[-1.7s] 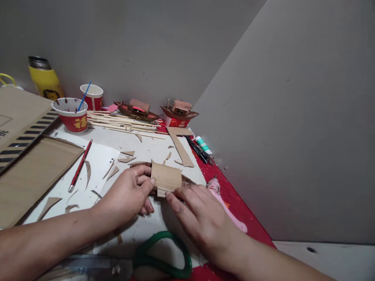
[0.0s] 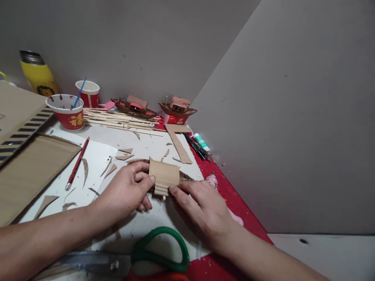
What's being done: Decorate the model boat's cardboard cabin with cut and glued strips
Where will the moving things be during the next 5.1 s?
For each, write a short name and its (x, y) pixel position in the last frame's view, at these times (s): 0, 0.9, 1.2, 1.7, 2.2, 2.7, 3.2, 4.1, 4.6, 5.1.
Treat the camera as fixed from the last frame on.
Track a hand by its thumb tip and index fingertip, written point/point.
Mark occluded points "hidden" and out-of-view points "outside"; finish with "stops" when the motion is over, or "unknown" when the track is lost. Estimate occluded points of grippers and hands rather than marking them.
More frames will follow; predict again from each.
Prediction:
left hand: (156, 177)/(157, 174) (164, 183)/(159, 168) (165, 183)/(160, 168) (161, 175)/(159, 171) (160, 176)/(162, 172) (160, 177)/(164, 175) (161, 177)/(162, 174) (156, 177)/(155, 164) (153, 201)/(153, 203) (160, 199)/(154, 208)
right hand: (179, 198)/(170, 192) (176, 188)/(177, 186) (170, 187)/(176, 191) (189, 204)/(182, 194) (173, 198)/(166, 193) (174, 198)/(164, 193) (172, 197)/(163, 193) (196, 189)/(197, 192) (192, 203)/(188, 199) (181, 196)/(173, 192)

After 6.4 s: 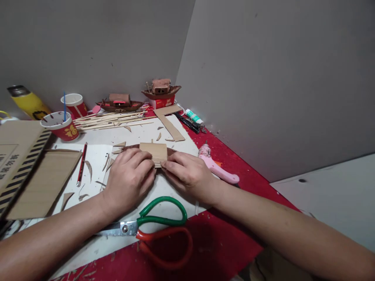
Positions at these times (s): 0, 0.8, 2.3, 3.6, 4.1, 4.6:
cardboard model boat with unpainted cabin roof: (154, 155) (152, 157) (141, 167) hidden (133, 167) (137, 163)
left hand: (154, 171)/(154, 168) (150, 175)/(149, 165) (115, 162)/(134, 152) unknown
right hand: (165, 167)/(162, 169) (188, 172)/(183, 164) (157, 181)/(156, 179) (163, 194)/(162, 196) (150, 194)/(148, 192) (156, 186)/(155, 190)

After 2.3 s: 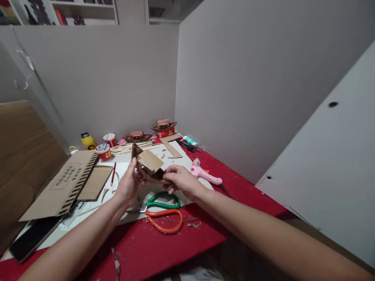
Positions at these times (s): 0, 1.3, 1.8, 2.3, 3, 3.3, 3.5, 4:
cardboard model boat with unpainted cabin roof: (150, 165) hidden (146, 167) (148, 165) (153, 167) (148, 174) (149, 175) (148, 179)
right hand: (159, 174)/(160, 174) (160, 174)/(160, 176) (156, 182)/(154, 181) (159, 178)/(159, 180) (164, 178)/(161, 179) (163, 183)/(160, 185) (163, 181)/(160, 184) (165, 181)/(159, 179)

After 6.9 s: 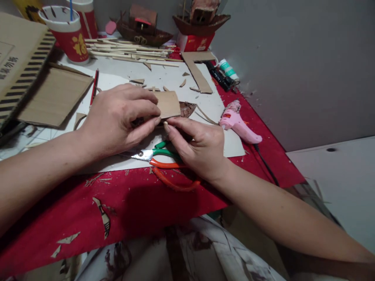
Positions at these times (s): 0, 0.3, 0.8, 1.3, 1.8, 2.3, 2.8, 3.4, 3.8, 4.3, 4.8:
cardboard model boat with unpainted cabin roof: (162, 108) (162, 108) (161, 108) (160, 108) (160, 108) (160, 108) (160, 107) (159, 104) (158, 103) stops
left hand: (159, 122)/(161, 119) (160, 123)/(161, 119) (159, 123)/(160, 120) (159, 122)/(160, 122) (158, 123)/(159, 122) (157, 126)/(159, 124) (159, 128)/(158, 121) (156, 126)/(158, 119) (154, 127)/(159, 115) (153, 124)/(159, 91) (155, 127)/(157, 137)
right hand: (168, 127)/(160, 125) (168, 128)/(159, 126) (163, 131)/(160, 126) (167, 128)/(160, 126) (163, 133)/(158, 127) (164, 127)/(157, 130) (164, 128)/(158, 130) (170, 124)/(163, 120) (170, 122)/(161, 121) (170, 121)/(161, 120) (171, 118)/(162, 121)

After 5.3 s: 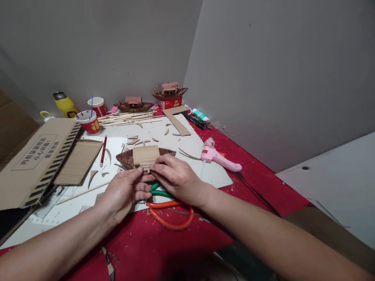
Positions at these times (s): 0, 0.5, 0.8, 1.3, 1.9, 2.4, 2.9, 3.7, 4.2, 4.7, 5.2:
cardboard model boat with unpainted cabin roof: (146, 158) (146, 159) (146, 159) (144, 161) (128, 152) (122, 177) (130, 192) (150, 176) (152, 179) (152, 182) (152, 182)
left hand: (144, 171)/(151, 173) (141, 175)/(146, 178) (135, 171)/(129, 187) (109, 152)/(105, 150) (106, 143)/(124, 139) (114, 152)/(137, 156) (133, 157)/(150, 178) (135, 157)/(154, 163) (135, 158)/(153, 163) (139, 161)/(157, 161) (140, 163)/(157, 164)
right hand: (154, 173)/(150, 174) (219, 160)/(217, 157) (206, 165)/(200, 162) (161, 153)/(161, 149) (148, 160)/(153, 162) (134, 208)/(145, 198) (168, 149)/(164, 146) (170, 148)/(171, 157) (166, 148)/(164, 159) (166, 151)/(166, 162) (164, 150)/(164, 161)

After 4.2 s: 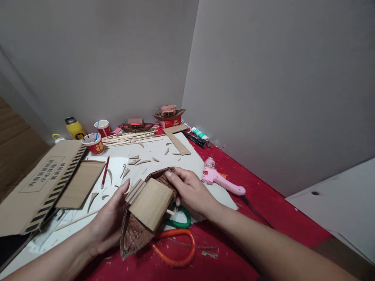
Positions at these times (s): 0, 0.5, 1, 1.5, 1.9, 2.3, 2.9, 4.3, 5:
cardboard model boat with unpainted cabin roof: (149, 207) (149, 211) (149, 212) (142, 225) (132, 235) (131, 233) (131, 233) (129, 234) (125, 205)
left hand: (134, 183)/(153, 187) (138, 186)/(156, 185) (138, 189)/(155, 188) (138, 193)/(153, 194) (141, 201)/(154, 202) (144, 205)/(153, 201) (141, 194)/(160, 197) (147, 207)/(158, 191) (132, 186)/(130, 168)
right hand: (165, 172)/(163, 183) (164, 175)/(165, 187) (162, 175)/(163, 186) (167, 180)/(161, 159) (144, 211)/(135, 200) (146, 205)/(143, 205) (148, 202)/(147, 206) (150, 220)/(146, 213) (142, 209)/(136, 200)

